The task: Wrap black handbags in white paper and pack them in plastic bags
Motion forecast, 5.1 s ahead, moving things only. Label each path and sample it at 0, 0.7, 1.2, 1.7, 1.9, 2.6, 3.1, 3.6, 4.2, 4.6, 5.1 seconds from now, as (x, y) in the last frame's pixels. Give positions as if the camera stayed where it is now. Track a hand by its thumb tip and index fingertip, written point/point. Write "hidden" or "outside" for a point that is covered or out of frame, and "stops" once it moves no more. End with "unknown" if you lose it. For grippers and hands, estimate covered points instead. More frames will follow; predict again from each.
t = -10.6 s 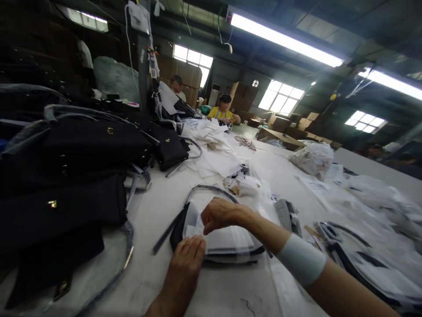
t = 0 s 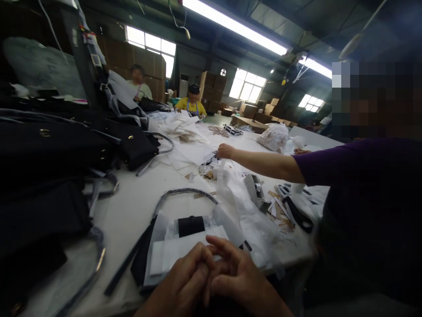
small hang tag with string: hidden (182, 257) (194, 263) (208, 270) (201, 254) (183, 215) (179, 214) (176, 214) (173, 213) (171, 213) (159, 204)
left hand: (215, 262)/(211, 277) (183, 253)/(188, 237) unknown
right hand: (212, 287)/(206, 243) (185, 274)/(184, 251) unknown

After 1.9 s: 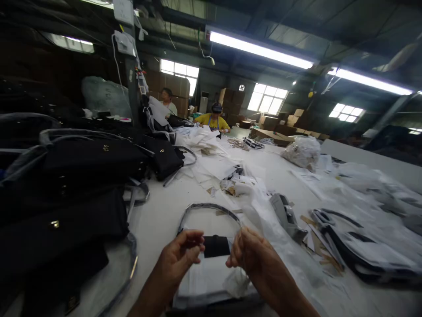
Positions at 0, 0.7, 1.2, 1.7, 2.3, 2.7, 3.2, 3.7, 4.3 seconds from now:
small hang tag with string: (236, 282) (207, 231) (203, 230) (200, 229) (197, 228) (195, 227) (185, 216) (173, 223) hidden
left hand: (199, 244)/(202, 234) (180, 219)/(187, 217) (180, 218)/(182, 221) (174, 211)/(174, 217) (180, 214)/(176, 219) (182, 216)/(177, 222) (180, 213)/(177, 219) (178, 208)/(175, 218) (177, 219)/(183, 218)
right hand: (243, 229)/(241, 250) (186, 221)/(186, 223) (187, 224)/(185, 223) (193, 233)/(196, 227) (190, 228)/(195, 223) (201, 227)/(201, 222) (184, 213)/(186, 214) (176, 222)/(175, 225) (175, 218)/(179, 214)

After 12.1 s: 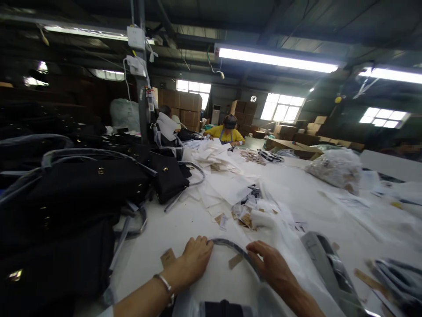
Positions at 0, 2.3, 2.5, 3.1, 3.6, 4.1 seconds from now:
black handbag wrapped in white paper: (221, 306) (218, 224) stops
black handbag with gold clasp: (46, 273) hidden outside outside outside outside
right hand: (250, 250)/(246, 253) outside outside outside outside (220, 306)/(215, 286)

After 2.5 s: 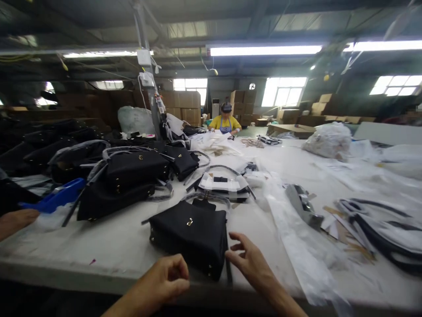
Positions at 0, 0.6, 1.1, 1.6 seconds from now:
black handbag with gold clasp: (190, 233) (200, 235) (215, 235) (214, 234)
left hand: (185, 277)/(183, 273) (192, 243)/(203, 240) (199, 261)/(216, 252) (218, 250)/(220, 250)
right hand: (229, 252)/(227, 236) (224, 248)/(219, 249) (233, 272)/(221, 245) (225, 218)/(221, 211)

